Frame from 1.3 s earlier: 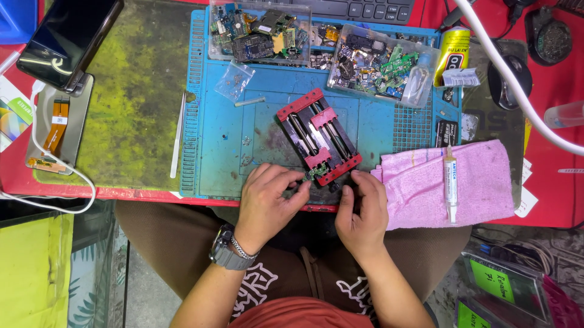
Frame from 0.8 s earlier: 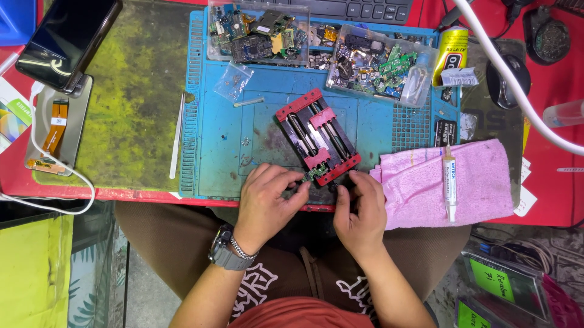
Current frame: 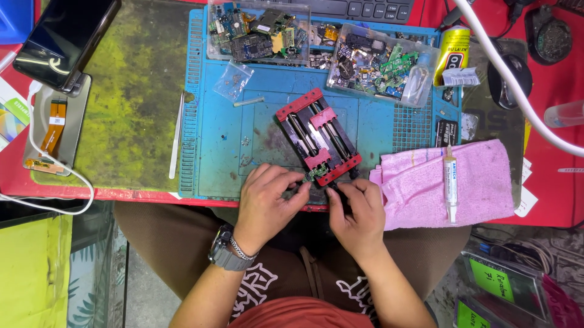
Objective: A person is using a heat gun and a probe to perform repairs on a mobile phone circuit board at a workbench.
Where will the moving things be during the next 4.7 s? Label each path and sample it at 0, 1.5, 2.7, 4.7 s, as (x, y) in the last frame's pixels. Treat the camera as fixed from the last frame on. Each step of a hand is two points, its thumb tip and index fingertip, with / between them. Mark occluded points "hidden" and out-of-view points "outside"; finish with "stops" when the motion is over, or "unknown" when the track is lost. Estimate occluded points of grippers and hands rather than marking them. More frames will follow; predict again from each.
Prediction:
metal tweezers: (175, 137) (175, 137) (168, 125) (249, 184)
left hand: (308, 182)/(303, 178) (308, 184)/(302, 177) (159, 153)/(157, 147) (235, 184)/(241, 181)
right hand: (331, 188)/(338, 184) (327, 189)/(338, 181) (376, 219)/(378, 213) outside/(581, 33)

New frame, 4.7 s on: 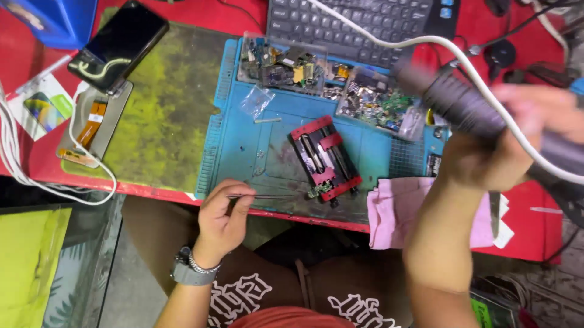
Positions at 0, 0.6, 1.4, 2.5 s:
black heat gun: (484, 118) (399, 169) (389, 169) (382, 171)
left hand: (248, 196)/(253, 193) (276, 201)/(278, 193) stops
right hand: (535, 116)/(523, 107) (393, 175)/(392, 164) (395, 167)/(384, 162) (379, 171)/(372, 167)

